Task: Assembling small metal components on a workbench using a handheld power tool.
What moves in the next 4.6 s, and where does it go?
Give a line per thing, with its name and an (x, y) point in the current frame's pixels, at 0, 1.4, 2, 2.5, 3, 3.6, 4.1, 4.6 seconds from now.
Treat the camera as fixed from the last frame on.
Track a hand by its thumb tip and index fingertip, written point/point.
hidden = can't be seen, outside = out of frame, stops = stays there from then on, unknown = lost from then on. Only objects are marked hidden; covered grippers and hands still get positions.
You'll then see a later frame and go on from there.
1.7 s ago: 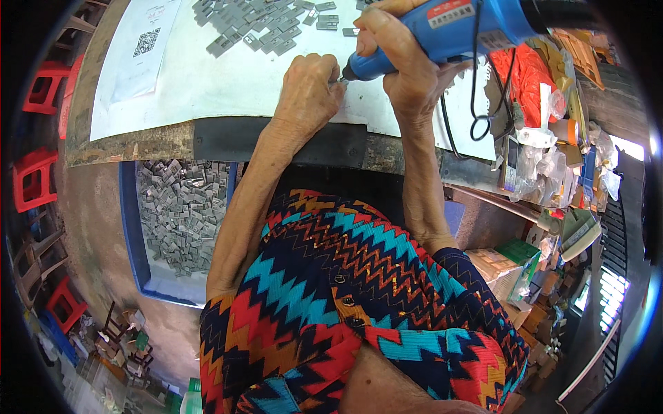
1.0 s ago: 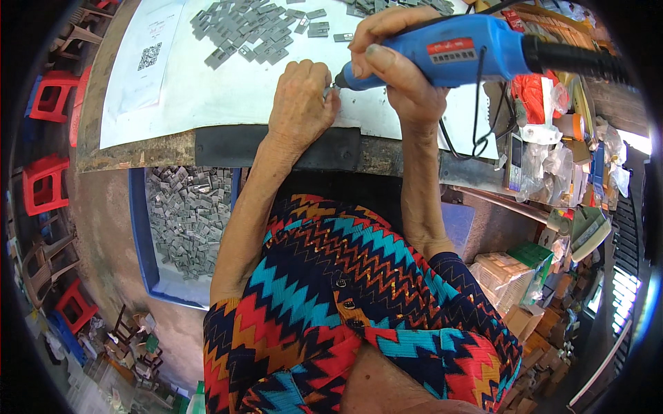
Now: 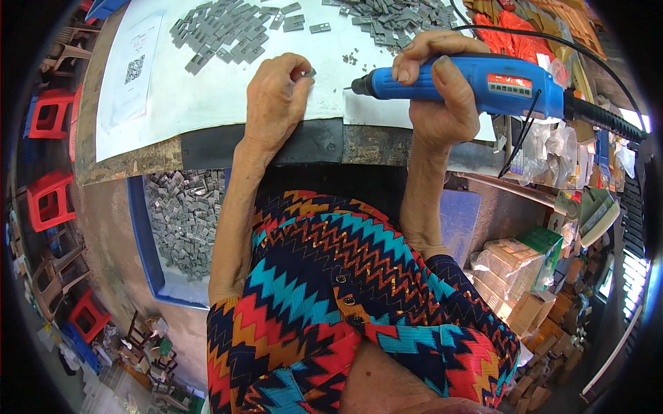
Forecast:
blue electric screwdriver: (471, 85) (467, 96) (467, 96) (466, 96) (465, 94) (479, 97) stops
left hand: (308, 81)/(306, 68) (328, 114)/(330, 93) (327, 109)/(323, 99) (327, 109)/(324, 103) (331, 111)/(329, 97) (321, 80)/(322, 68) (342, 108)/(339, 92) (341, 103)/(337, 94)
right hand: (441, 68)/(436, 37) (513, 92)/(497, 52) (515, 101)/(489, 51) (514, 98)/(484, 51) (508, 92)/(479, 45) (517, 96)/(495, 54) stops

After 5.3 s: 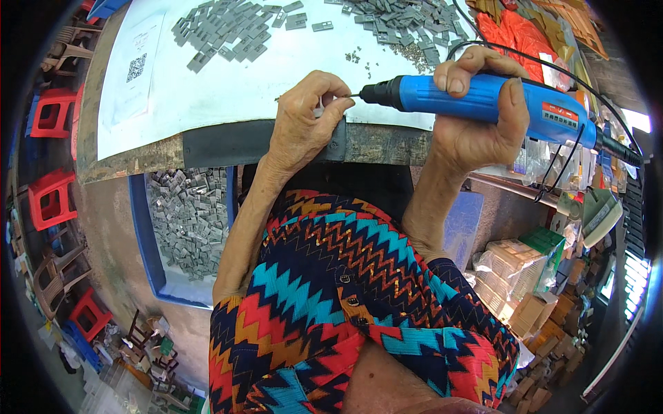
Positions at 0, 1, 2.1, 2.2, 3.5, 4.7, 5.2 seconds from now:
blue electric screwdriver: (484, 100) (493, 99) (468, 51) (465, 49) (408, 9) outside (412, 32)
small grey metal plate: (322, 26) (328, 26) (321, 68) (322, 69) (323, 74) stops
left hand: (349, 102)/(346, 96) (322, 32)/(323, 23) (318, 76)/(318, 65) (318, 76)/(318, 65) (321, 79)/(317, 72) (318, 79)/(315, 67) (325, 84)/(321, 73)
right hand: (522, 100)/(502, 58) (522, 97)/(506, 60) (473, 33)/(451, 4) (468, 29)/(445, 1) outside (336, 11)/outside (369, 41)/(361, 2)

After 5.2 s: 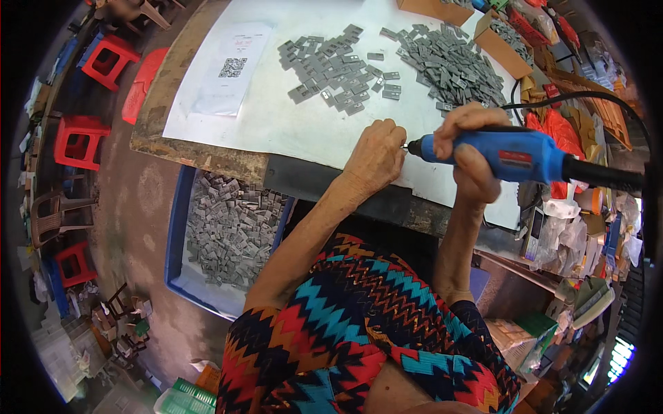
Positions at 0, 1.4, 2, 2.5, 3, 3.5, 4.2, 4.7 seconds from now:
blue electric screwdriver: (492, 152) (526, 166) (524, 154) (530, 169) (526, 182) stops
left hand: (399, 153)/(400, 143) (228, 240)/(228, 232) (240, 237)/(241, 230) (360, 195)/(361, 185) (426, 154)/(426, 141) (427, 152)/(426, 143) stops
right hand: (464, 149)/(467, 116) (518, 146)/(524, 135) (520, 136)/(522, 125) (536, 155)/(534, 136) (537, 171)/(532, 146) unknown

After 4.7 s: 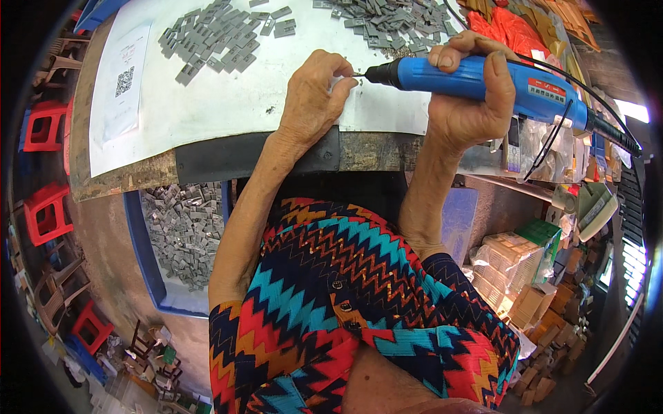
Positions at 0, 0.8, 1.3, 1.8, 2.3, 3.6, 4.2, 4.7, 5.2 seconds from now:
blue electric screwdriver: (482, 81) (487, 83) (485, 81) (480, 81) (485, 83) (408, 13) (390, 8) (380, 8) (386, 9)
small grey metal plate: (285, 31) (285, 31) (285, 31) (285, 31) hidden (302, 77) stops
left hand: (352, 83)/(347, 74) (353, 85)/(352, 80) (351, 85)/(350, 75) (282, 35)/(285, 31) (286, 45)/(292, 37) (307, 82)/(301, 76) stops
right hand: (504, 68)/(486, 40) (508, 73)/(489, 39) (496, 62)/(491, 37) (483, 63)/(484, 40) (489, 70)/(484, 42) outside outside outside outside

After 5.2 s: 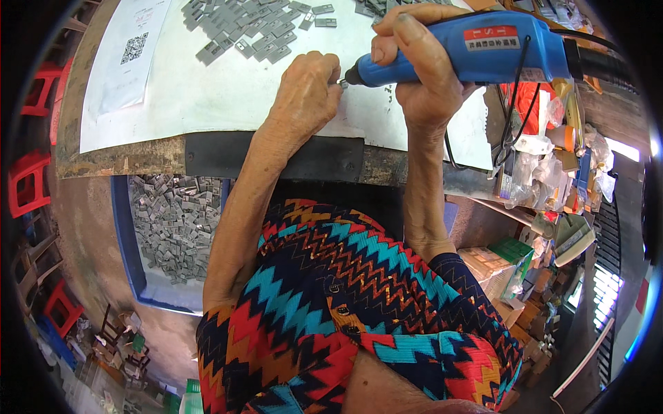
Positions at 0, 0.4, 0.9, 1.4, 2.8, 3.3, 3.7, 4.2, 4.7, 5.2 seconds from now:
blue electric screwdriver: (458, 51) (461, 47) (481, 73) (514, 139) (506, 127) (502, 123) (501, 124) (499, 123) (501, 126) (505, 129)
left hand: (332, 88)/(330, 78) (330, 86)/(341, 64) (335, 87)/(332, 78) (334, 89)/(334, 78) (366, 103)/(357, 78) (365, 91)/(363, 83) (364, 93)/(363, 90) (362, 96)/(361, 90) (363, 99)/(365, 95) (364, 101)/(367, 96)
right hand: (398, 19)/(410, 18) (393, 26)/(403, 15) (420, 59)/(440, 31) (520, 122)/(526, 104) (552, 145)/(543, 104) (546, 141)/(534, 100) (544, 137)/(531, 97) (536, 128)/(529, 97) (540, 134)/(528, 95) (539, 130)/(526, 90)

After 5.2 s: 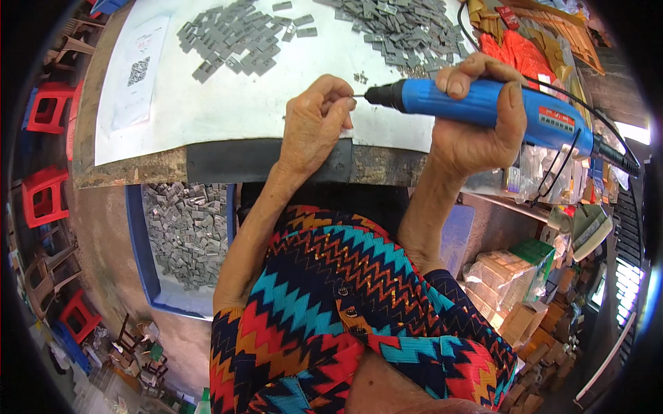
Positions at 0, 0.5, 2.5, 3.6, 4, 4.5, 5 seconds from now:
blue electric screwdriver: (484, 106) (491, 109) (424, 34) (399, 27) (401, 22) (399, 20) (429, 46)
small grey metal plate: (307, 32) (302, 32) (330, 90) (330, 90) (331, 88) (326, 89) (322, 90)
left hand: (351, 102)/(353, 97) (306, 47)/(311, 35) (327, 91)/(322, 86) (330, 91)/(324, 84) (329, 91)/(324, 82) (326, 92)/(326, 69) (330, 95)/(323, 88)
right hand: (521, 101)/(498, 60) (524, 107)/(506, 69) (395, 8)/outside (346, 3)/(354, 1) (340, 9)/(347, 7) (322, 30)/(337, 15) (337, 57)/(359, 26)

